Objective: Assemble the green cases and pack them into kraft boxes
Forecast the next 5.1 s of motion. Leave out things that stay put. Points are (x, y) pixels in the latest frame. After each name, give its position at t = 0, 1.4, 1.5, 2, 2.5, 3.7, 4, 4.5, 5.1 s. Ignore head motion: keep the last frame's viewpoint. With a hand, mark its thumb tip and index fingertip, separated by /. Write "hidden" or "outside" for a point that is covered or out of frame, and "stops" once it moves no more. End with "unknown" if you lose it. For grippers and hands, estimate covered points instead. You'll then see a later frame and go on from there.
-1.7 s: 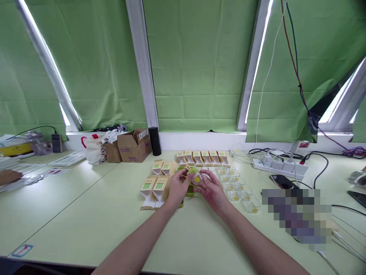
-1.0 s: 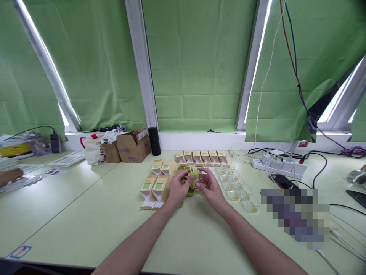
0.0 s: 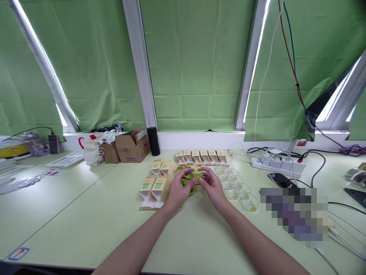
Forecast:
green and clear plastic case: (197, 176) (198, 175) (198, 176) (198, 180) (202, 194) stops
small kraft box with green label: (179, 157) (179, 157) (179, 157) (179, 157) (179, 157) (179, 157) (179, 157) (179, 154) (193, 148)
left hand: (195, 178)/(194, 170) (198, 180)/(194, 167) (198, 182)/(194, 167) (199, 187)/(198, 175) (204, 202)/(206, 189) (182, 168)/(184, 168) (185, 165)/(183, 170) (182, 163)/(182, 163) (185, 177)/(193, 165)
right hand: (198, 178)/(199, 171) (200, 180)/(207, 166) (199, 182)/(206, 166) (209, 175)/(212, 166) (212, 172)/(214, 167) (211, 173)/(213, 166) (210, 173)/(212, 167) (210, 173)/(211, 167) (207, 168)/(207, 166)

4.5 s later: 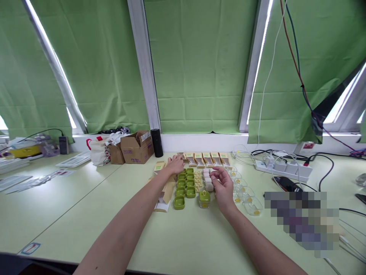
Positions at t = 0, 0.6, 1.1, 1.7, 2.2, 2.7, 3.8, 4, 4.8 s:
small kraft box with green label: (181, 157) (193, 152) (209, 165) (202, 175) (194, 175) (182, 165) (189, 174) (189, 173) (192, 173)
left hand: (185, 165)/(185, 165) (187, 178)/(195, 167) (189, 193)/(197, 186) (192, 180)/(197, 167) (191, 182)/(193, 174) (187, 175)/(184, 166) (189, 171)/(185, 168) (188, 171)/(186, 167) (194, 181)/(193, 170)
right hand: (212, 175)/(213, 169) (209, 171)/(209, 168) (213, 169)/(212, 167) (207, 182)/(207, 166) (210, 180)/(210, 167) (210, 179)/(210, 168) (204, 181)/(197, 174) (205, 180)/(198, 173) (203, 182)/(200, 171)

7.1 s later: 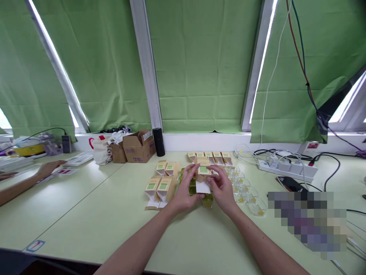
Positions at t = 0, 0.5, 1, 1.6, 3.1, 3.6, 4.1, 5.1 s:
left hand: (206, 196)/(200, 165) (202, 185)/(198, 167) (198, 182)/(195, 168) (197, 181)/(194, 169) unknown
right hand: (208, 177)/(207, 169) (206, 178)/(205, 170) (207, 179)/(203, 171) (206, 181)/(203, 172) stops

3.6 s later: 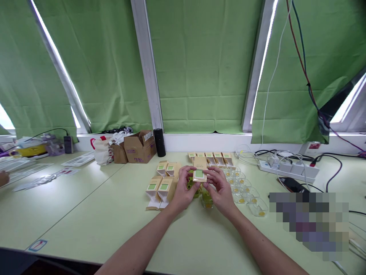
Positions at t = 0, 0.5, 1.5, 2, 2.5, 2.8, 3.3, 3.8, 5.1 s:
green and clear plastic case: (208, 200) (208, 200) (208, 200) (208, 200) (208, 200) (208, 200) (208, 198) (217, 193) (225, 177)
small kraft box with green label: (200, 171) (200, 171) (199, 171) (201, 168) (196, 168) (194, 168) (194, 170) (202, 189) (207, 199)
left hand: (200, 181)/(196, 170) (200, 180)/(195, 171) (199, 180)/(196, 171) (199, 182)/(196, 169) (197, 176)/(191, 168) (194, 174)/(190, 169) (193, 174)/(189, 165) (197, 195)/(198, 180) (201, 193)/(206, 190)
right hand: (205, 182)/(204, 172) (205, 181)/(204, 173) (204, 182)/(203, 174) (202, 184)/(200, 174) (203, 187)/(203, 169) (203, 189)/(199, 173) (209, 203)/(206, 195) (219, 200)/(216, 193) (225, 178)/(225, 169)

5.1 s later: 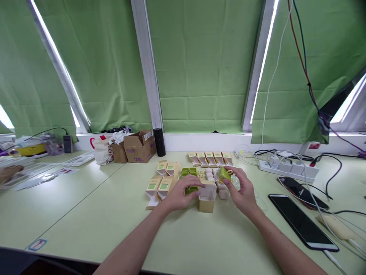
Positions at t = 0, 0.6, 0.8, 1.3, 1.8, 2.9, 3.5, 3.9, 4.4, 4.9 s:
green and clear plastic case: (225, 176) (215, 181) (211, 185) (213, 185) (211, 187) (208, 195) (207, 197) stops
left hand: (201, 192)/(206, 190) (201, 189)/(204, 181) stops
right hand: (225, 178)/(224, 169) (219, 186)/(217, 175) (215, 190)/(211, 178) (217, 188)/(213, 177) (215, 189)/(210, 180) (210, 199)/(208, 193) (211, 192)/(210, 196) (208, 194)/(208, 198) (210, 192)/(206, 196) (221, 181)/(217, 180)

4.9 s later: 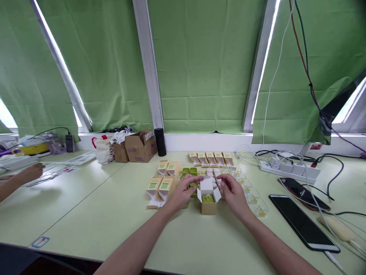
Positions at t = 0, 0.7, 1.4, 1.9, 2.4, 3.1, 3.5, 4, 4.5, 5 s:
left hand: (196, 188)/(204, 180) (201, 190)/(203, 181) (203, 193)/(202, 183) (202, 193)/(202, 183) (203, 193)/(200, 181) (203, 194)/(203, 191) (202, 194)/(203, 192) (202, 193)/(203, 193) (205, 196)/(204, 197) (206, 197)/(204, 198)
right hand: (222, 181)/(217, 180) (218, 188)/(216, 179) (213, 188)/(213, 180) (211, 191)/(212, 180) (211, 191)/(212, 180) (211, 193)/(211, 182) (217, 190)/(214, 191) (214, 198)/(214, 199) (215, 201)/(214, 202) (215, 201)/(215, 204)

